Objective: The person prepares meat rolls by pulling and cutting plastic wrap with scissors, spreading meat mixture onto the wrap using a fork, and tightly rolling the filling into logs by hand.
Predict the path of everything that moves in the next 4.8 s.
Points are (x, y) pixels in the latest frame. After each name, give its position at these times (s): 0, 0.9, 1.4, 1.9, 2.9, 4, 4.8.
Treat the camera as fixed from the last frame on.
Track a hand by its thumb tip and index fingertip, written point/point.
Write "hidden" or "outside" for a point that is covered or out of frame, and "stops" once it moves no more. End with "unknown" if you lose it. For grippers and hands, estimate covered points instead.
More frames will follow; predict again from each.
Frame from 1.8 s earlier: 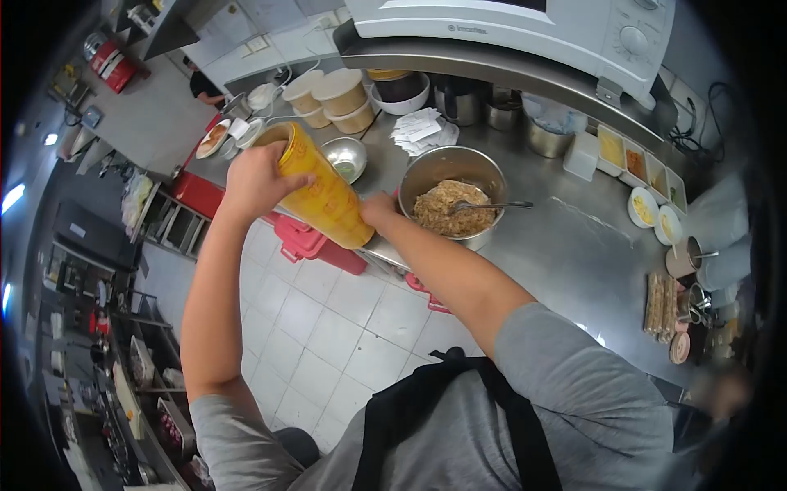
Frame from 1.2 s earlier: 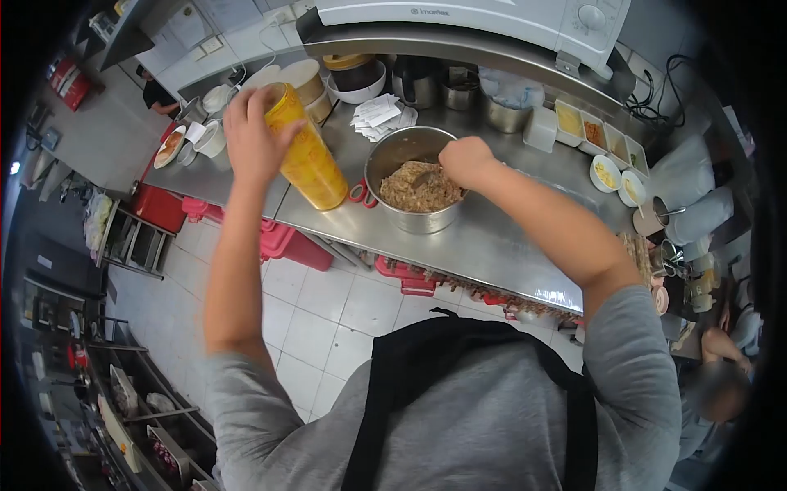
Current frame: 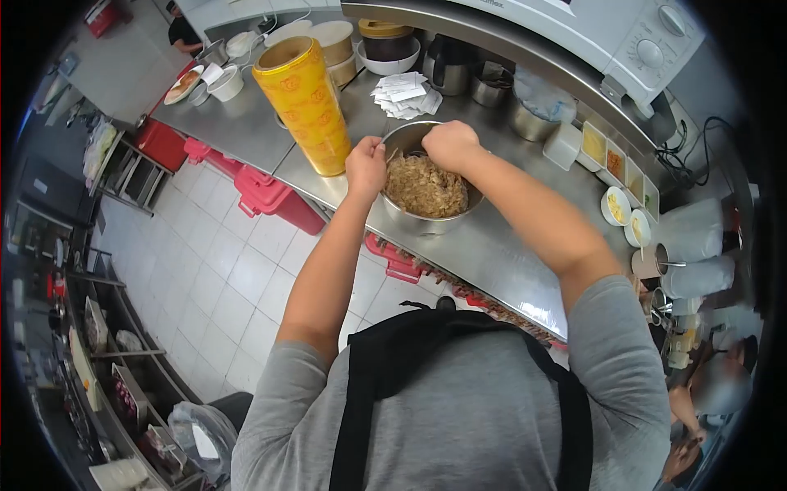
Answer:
metal fork: hidden (405, 151) (470, 168) hidden hidden (459, 188) (573, 284)
left hand: (382, 146)/(381, 144) (386, 139)/(387, 138) (386, 132)/(387, 134) (382, 180)/(371, 174) (372, 166)/(373, 156) (371, 164)/(372, 154) (450, 247)/(443, 218)
right hand: (441, 152)/(440, 153) (427, 155)/(426, 158) (495, 163)/(485, 164) (448, 124)/(445, 126) (416, 173)/(418, 170) (479, 185)/(468, 184) (578, 310)/(577, 302)

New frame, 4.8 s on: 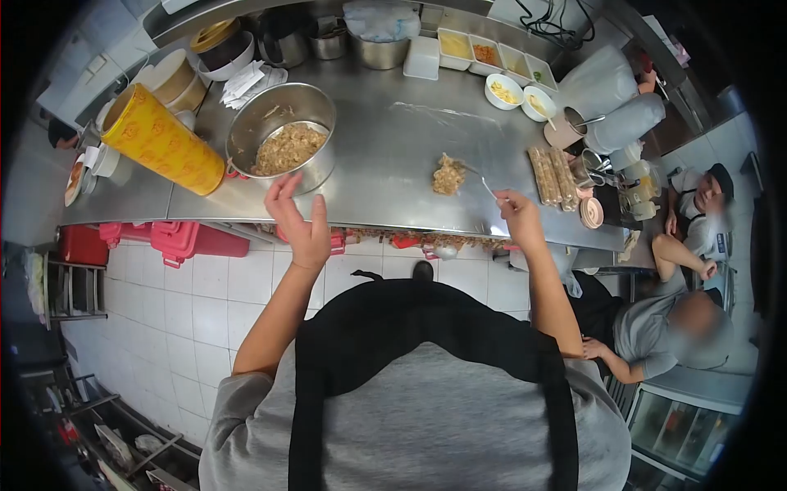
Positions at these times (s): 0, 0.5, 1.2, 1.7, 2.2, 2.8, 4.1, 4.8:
metal fork: (480, 178) (497, 176) (471, 172) (500, 178) (498, 174) (496, 179) (475, 170) (498, 159)
left hand: (320, 198)/(299, 174) (376, 178)/(365, 158) stops
right hand: (499, 201)/(495, 194) (520, 186)/(514, 183) (496, 186)/(489, 184) (522, 191)/(515, 188) (520, 186)/(516, 184) (517, 189)/(512, 186) (500, 181)/(494, 177) (520, 170)/(516, 168)

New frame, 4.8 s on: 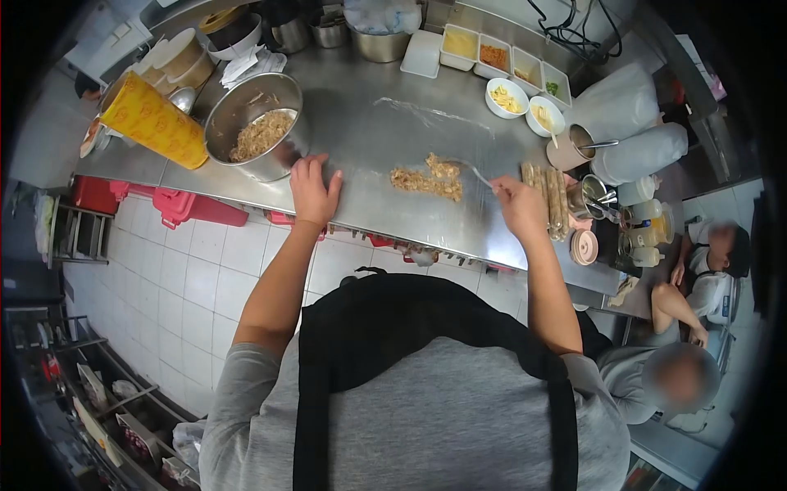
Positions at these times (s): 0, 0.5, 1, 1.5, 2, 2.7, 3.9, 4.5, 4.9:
metal fork: (473, 171) (462, 160) (473, 169) (443, 120) (270, 96) (435, 188) (465, 198) (467, 184) (436, 189)
log of meat filling: (427, 183) (425, 182) (425, 182) (411, 183) (411, 183) (424, 182) stops
right hand: (497, 187)/(493, 183) (485, 173)/(481, 171) (493, 176)/(491, 171) (470, 142)/(462, 138) (314, 101)/(301, 97) (472, 207)/(460, 198) (495, 222)/(486, 214) (493, 207)/(486, 201) (466, 207)/(456, 201)

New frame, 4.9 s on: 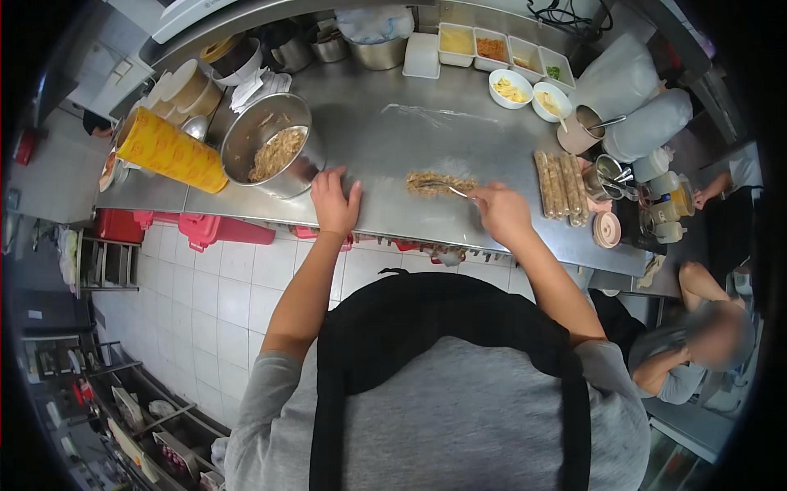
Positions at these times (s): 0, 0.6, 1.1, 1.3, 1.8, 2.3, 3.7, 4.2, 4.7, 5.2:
metal fork: (451, 188) (439, 179) (448, 184) (460, 191) (459, 177) (471, 180) (480, 202) (494, 186) (395, 122) (292, 138)
left hand: (357, 185)/(343, 169) (358, 184)/(344, 168) (359, 184)/(345, 168) (359, 183)/(345, 167) (358, 184)/(345, 168) (361, 187)/(346, 169) (362, 186)/(347, 169) (361, 185)/(346, 170) (356, 185)/(338, 170) (350, 206)/(336, 186)
right hand: (482, 202)/(472, 197) (464, 192)/(455, 186) (490, 196)/(477, 189) (490, 207)/(478, 200) (489, 191)/(480, 185) (500, 194)/(491, 188) (515, 222)/(507, 214) (528, 206)/(519, 199) (450, 142)/(430, 134) (294, 129)/(285, 119)

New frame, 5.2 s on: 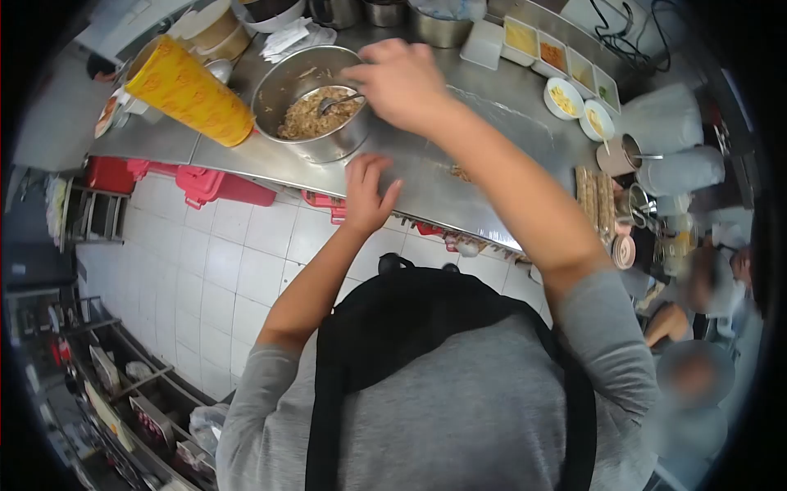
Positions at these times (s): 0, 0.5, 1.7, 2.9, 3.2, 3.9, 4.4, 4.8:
log of meat filling: (462, 174) (462, 174) (462, 174) (502, 172) (498, 170) (489, 160) (491, 147) (494, 132)
clear plastic wrap sheet: (488, 165) (488, 165) (491, 141) (497, 139) (501, 141) (498, 133) (494, 125) (495, 119)
left hand: (400, 185)/(390, 161) (408, 215)/(410, 206) (421, 91)/(420, 91) (507, 188)/(515, 167) (484, 180)/(498, 157) (469, 155)/(475, 145) (485, 147)/(490, 139) (487, 129)/(489, 122)
right hand: (366, 88)/(354, 74) (497, 254)/(508, 231) (557, 143)/(558, 141) (518, 186)/(520, 167) (518, 187)/(520, 170) (518, 176)/(516, 162) (502, 151)/(499, 138) (507, 135)/(506, 124)

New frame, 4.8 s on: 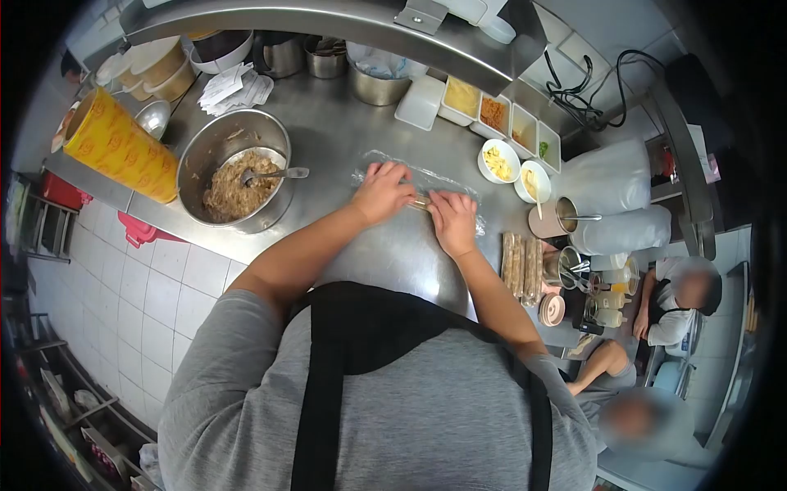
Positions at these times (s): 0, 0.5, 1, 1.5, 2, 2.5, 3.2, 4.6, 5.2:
log of meat filling: (419, 201) (423, 180) (427, 174) (386, 273) (394, 238) (405, 197) (402, 213) (407, 237) (403, 195)
clear plastic wrap sheet: (421, 189) (425, 176) (433, 172) (401, 280) (403, 242) (414, 199) (416, 218) (420, 237) (417, 198)
left hand: (409, 203)/(412, 195) (415, 167)/(417, 160) (384, 159)/(390, 155) (346, 267)/(346, 257) (345, 235)/(350, 229) (365, 190)/(364, 187) (365, 217)/(365, 213) (381, 236)/(374, 230) (373, 181)/(368, 180)
right hand: (430, 208)/(430, 197) (441, 184)/(441, 177) (475, 191)/(475, 186) (439, 306)/(442, 288) (448, 259)/(447, 256) (457, 210)/(457, 206) (454, 230)/(455, 224) (454, 255)/(454, 254) (455, 214)/(456, 214)

